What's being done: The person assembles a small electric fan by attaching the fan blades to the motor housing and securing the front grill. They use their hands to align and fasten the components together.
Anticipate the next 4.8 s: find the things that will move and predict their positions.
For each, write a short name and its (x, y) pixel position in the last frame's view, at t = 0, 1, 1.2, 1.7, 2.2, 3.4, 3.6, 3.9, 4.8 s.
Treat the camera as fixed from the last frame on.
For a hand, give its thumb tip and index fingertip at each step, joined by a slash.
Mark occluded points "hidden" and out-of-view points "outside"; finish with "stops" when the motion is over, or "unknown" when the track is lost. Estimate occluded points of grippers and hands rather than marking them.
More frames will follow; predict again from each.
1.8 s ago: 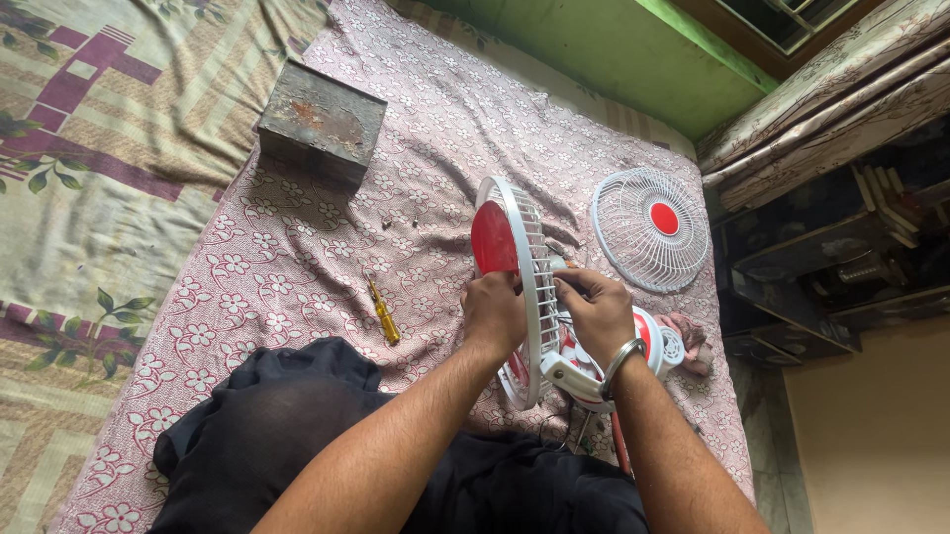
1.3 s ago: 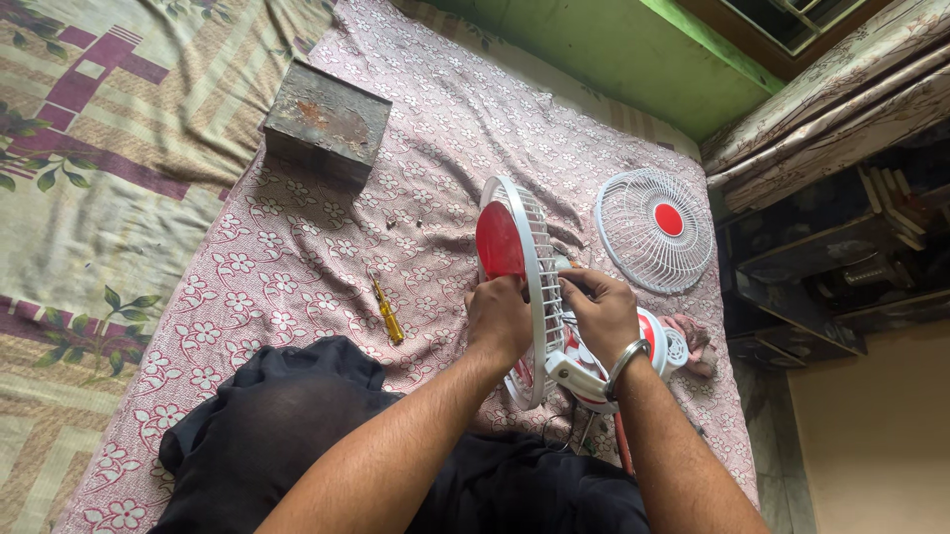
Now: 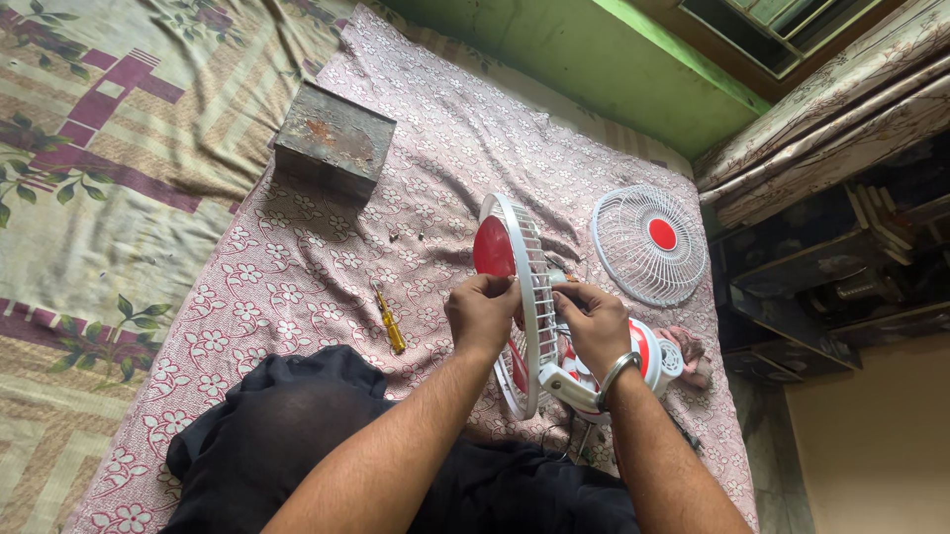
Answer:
left hand: (521, 283)/(513, 290) (542, 305)/(544, 305) (540, 295)/(545, 304) (537, 292)/(538, 295) (534, 296)/(530, 298) (532, 293)/(536, 300) (534, 296)/(542, 300) (539, 295)/(543, 299) (531, 303)/(532, 308)

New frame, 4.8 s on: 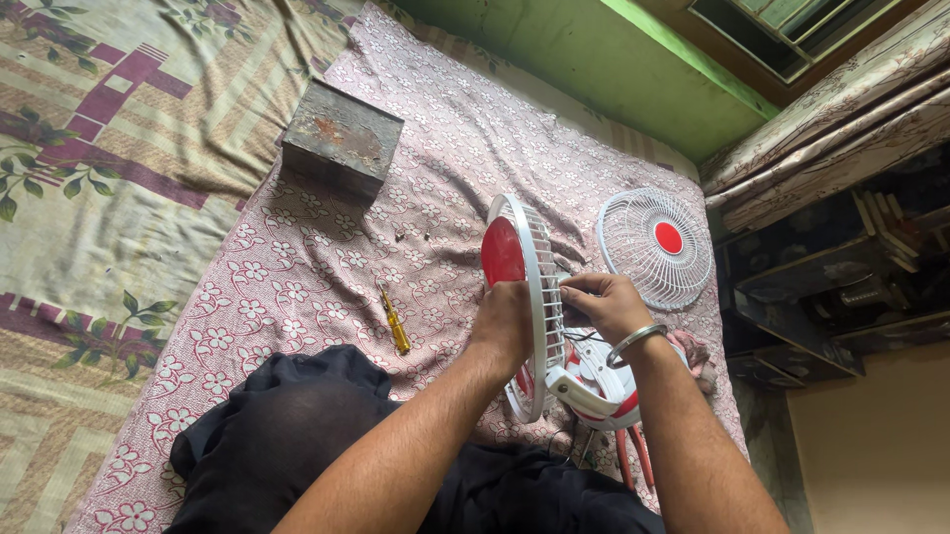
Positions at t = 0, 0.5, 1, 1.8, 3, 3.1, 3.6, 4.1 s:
left hand: (536, 305)/(536, 309) (537, 303)/(540, 309) (550, 305)/(548, 308) (551, 305)/(556, 306) (546, 313)/(545, 312) (545, 311)/(546, 312) (539, 306)/(538, 303) (539, 307)/(538, 304)

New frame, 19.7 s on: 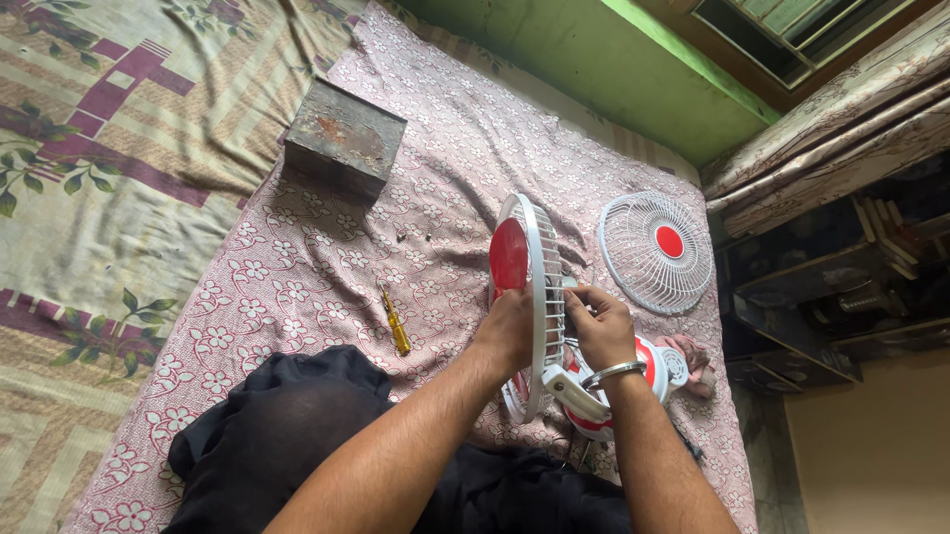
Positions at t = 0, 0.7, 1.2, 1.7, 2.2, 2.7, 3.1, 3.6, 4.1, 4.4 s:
left hand: (555, 318)/(548, 307) (547, 326)/(545, 322) (548, 314)/(542, 309) (546, 318)/(539, 301) (542, 298)/(535, 312) (541, 302)/(536, 314) (542, 300)/(535, 309) (525, 325)/(549, 317) (564, 200)/(520, 221) (551, 196)/(524, 209)

